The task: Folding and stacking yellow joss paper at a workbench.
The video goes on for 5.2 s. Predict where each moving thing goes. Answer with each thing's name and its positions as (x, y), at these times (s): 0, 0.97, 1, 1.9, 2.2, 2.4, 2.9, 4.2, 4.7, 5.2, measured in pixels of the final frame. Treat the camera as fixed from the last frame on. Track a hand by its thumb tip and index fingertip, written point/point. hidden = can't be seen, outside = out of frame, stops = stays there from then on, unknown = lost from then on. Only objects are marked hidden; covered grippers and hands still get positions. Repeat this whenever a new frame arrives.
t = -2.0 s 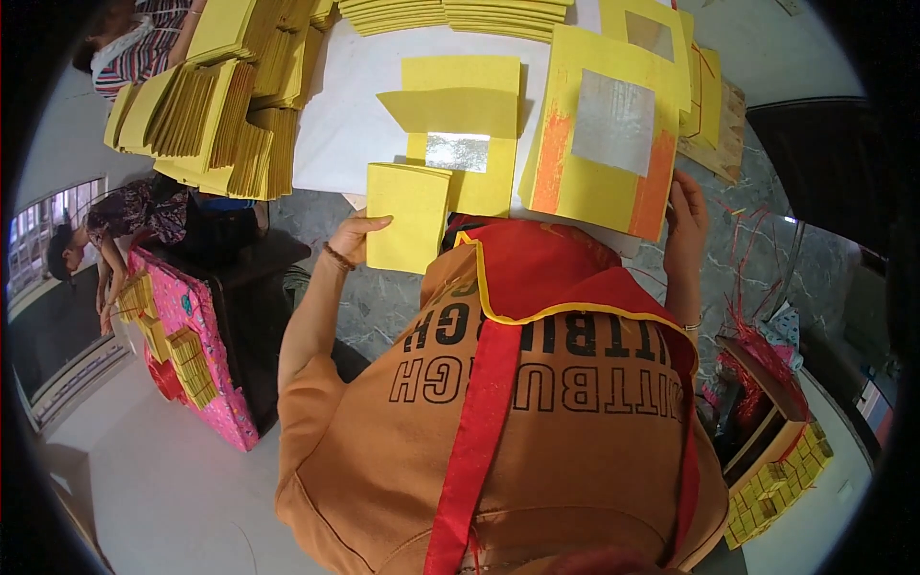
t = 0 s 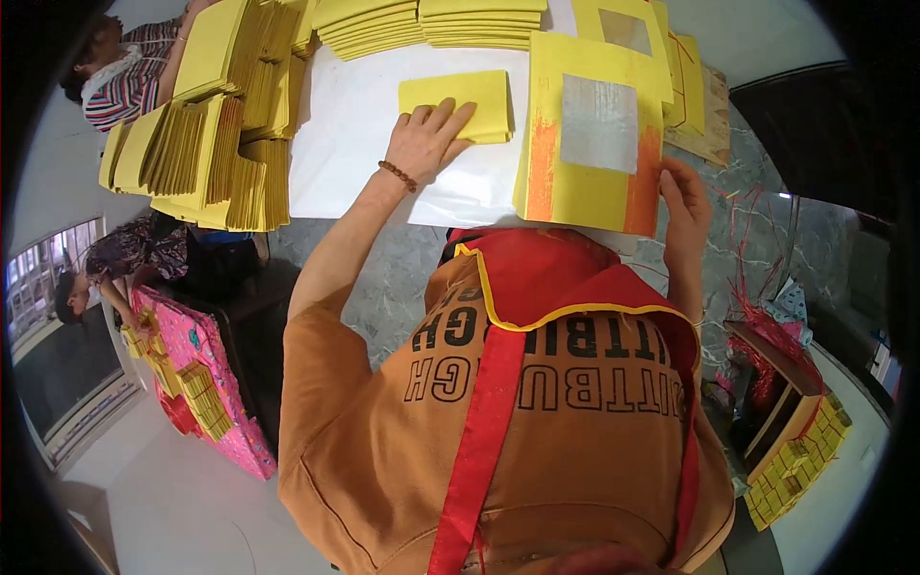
folded yellow joss paper: (457, 106) (457, 93) (457, 93) (439, 100) stops
left hand: (468, 144)/(469, 107) (475, 130)/(470, 100) (476, 131)/(470, 100) (435, 142)/(448, 106) (469, 134)/(490, 95) (562, 209)/(583, 175) (573, 197)/(575, 185) (532, 152)/(567, 136) (543, 172)/(545, 158) (546, 134)/(535, 136)
right hand: (666, 176)/(661, 160) (662, 177)/(658, 160) (662, 177)/(658, 159) (662, 176)/(656, 158) (667, 176)/(664, 157) (646, 165)/(646, 152) (670, 157)/(646, 160) (639, 183)/(642, 165) (624, 213)/(623, 192) (640, 163)/(645, 141)

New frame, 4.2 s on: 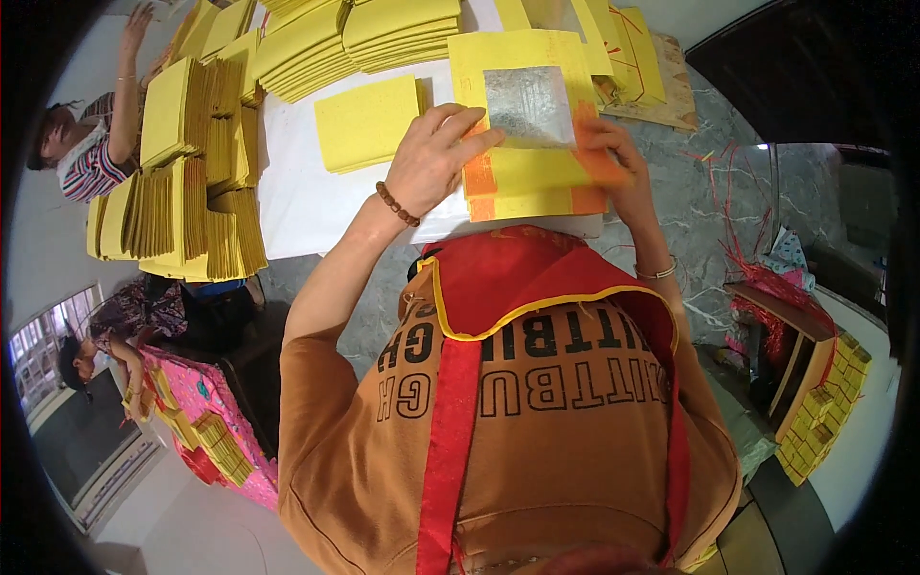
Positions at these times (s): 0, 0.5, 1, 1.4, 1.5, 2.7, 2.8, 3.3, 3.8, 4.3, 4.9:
yellow joss paper with silver foil: (526, 122) (523, 134) (527, 118) (523, 120) (527, 121) (530, 120) (509, 113) (373, 127) (376, 129) (370, 122) (369, 121)
left hand: (468, 154)/(498, 131) (479, 171)/(480, 157) (479, 133)/(471, 138) (475, 135)/(459, 107) (484, 130)/(469, 74) (519, 154)/(544, 113) (493, 143)/(521, 101) (370, 149)/(383, 118) (395, 166)/(392, 133) (399, 151)/(393, 127) (505, 218)/(518, 184)
right hand: (583, 160)/(582, 142) (574, 194)/(569, 173) (579, 140)/(582, 117) (579, 138)/(577, 120) (578, 139)/(579, 122) (587, 163)/(604, 123) (583, 170)/(615, 120) (577, 174)/(586, 131) (580, 175)/(588, 134) (588, 155)/(581, 137) (590, 148)/(577, 140)

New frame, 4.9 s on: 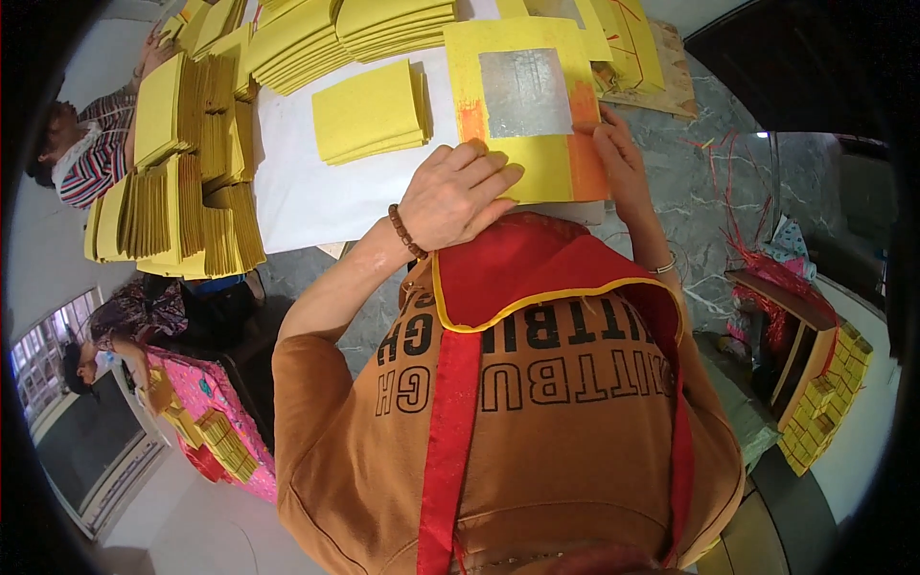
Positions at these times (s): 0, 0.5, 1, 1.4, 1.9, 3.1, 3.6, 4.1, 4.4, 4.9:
left hand: (506, 206)/(519, 171) (499, 179)/(496, 171) (486, 163)/(492, 157) (514, 212)/(529, 181) (515, 199)/(520, 181) (502, 189)/(505, 188) (502, 190)/(507, 184) (500, 186)/(502, 181) (503, 192)/(502, 187) (516, 211)/(513, 186)
right hand: (591, 135)/(578, 127) (611, 125)/(578, 127) (588, 152)/(579, 127) (584, 150)/(579, 125) (588, 148)/(581, 125) (603, 137)/(580, 127) (602, 138)/(580, 126) (610, 160)/(580, 123) (609, 174)/(582, 118) (602, 167)/(584, 120)

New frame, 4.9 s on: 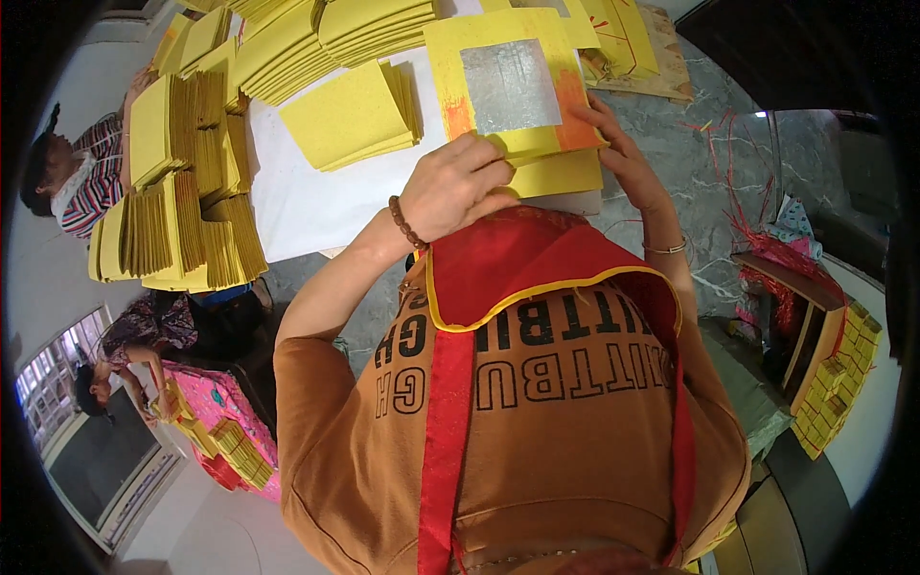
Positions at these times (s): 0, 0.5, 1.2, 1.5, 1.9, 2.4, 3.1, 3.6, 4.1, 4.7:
yellow joss paper with silver foil: (509, 92) (509, 93) (510, 92) (512, 100) (524, 132) (524, 127) (517, 118) stops
left hand: (509, 205)/(504, 180) (506, 207)/(504, 169) (497, 170)/(496, 160) (473, 173)/(489, 138) (457, 181)/(487, 158) (474, 144)/(468, 136) (464, 118)/(459, 123) (465, 111)/(448, 80) (538, 188)/(557, 128) (538, 196)/(552, 137)
right hand: (594, 155)/(572, 109) (586, 138)/(570, 110) (594, 159)/(571, 116) (576, 147)/(570, 113) (581, 155)/(579, 123) (569, 172)/(567, 141) (570, 131)/(567, 107) (569, 131)/(567, 107) (571, 129)/(570, 108) (557, 177)/(559, 137)

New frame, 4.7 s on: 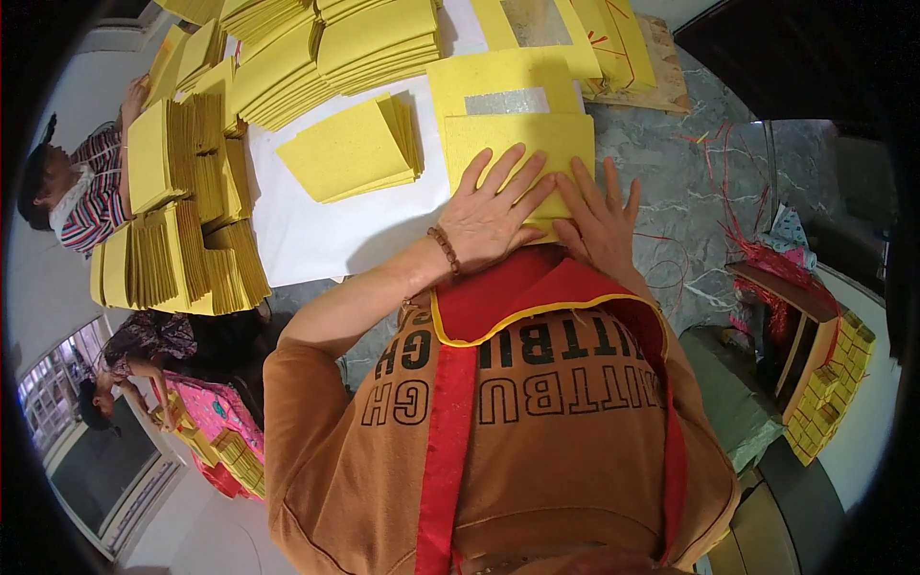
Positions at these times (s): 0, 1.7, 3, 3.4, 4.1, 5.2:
yellow joss paper with silver foil: (519, 161) (365, 149) (352, 144) stops
yellow joss paper with silver foil: (505, 86) (505, 86) (505, 86) (511, 140) (512, 135) (510, 154)
left hand: (536, 234)/(551, 177) (395, 185)/(390, 147) (499, 240)/(512, 215) (494, 223)/(493, 220) (489, 211)/(490, 197) (456, 160)/(448, 158)
right hand: (555, 216)/(558, 176) (598, 166)/(585, 149) (570, 175)/(564, 157) (606, 161)/(569, 163) (567, 187)/(567, 163) (566, 173)/(578, 126)

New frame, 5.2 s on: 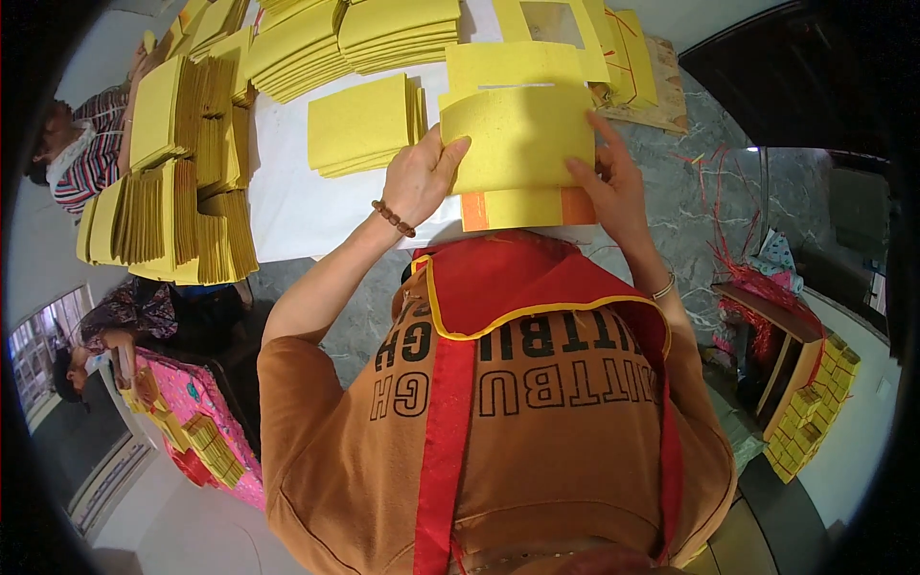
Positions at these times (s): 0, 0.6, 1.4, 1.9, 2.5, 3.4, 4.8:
yellow joss paper with silver foil: (519, 139) (513, 137) (516, 132) (513, 128) (366, 123) (358, 123) (358, 123)
yellow joss paper with silver foil: (520, 208) (520, 208) (520, 208) (520, 208) (520, 208) (520, 208) (522, 125)
left hand: (465, 140)/(455, 141) (462, 131)/(453, 132) (525, 218)/(531, 158) (507, 164)/(532, 129) (372, 157)/(372, 122) (493, 197)/(499, 162) (517, 200)/(541, 192)
right hand: (571, 163)/(586, 121) (565, 147)/(568, 125) (562, 170)/(570, 138) (601, 160)/(604, 129) (572, 167)/(586, 132) (570, 171)/(570, 152) (599, 169)/(575, 154)

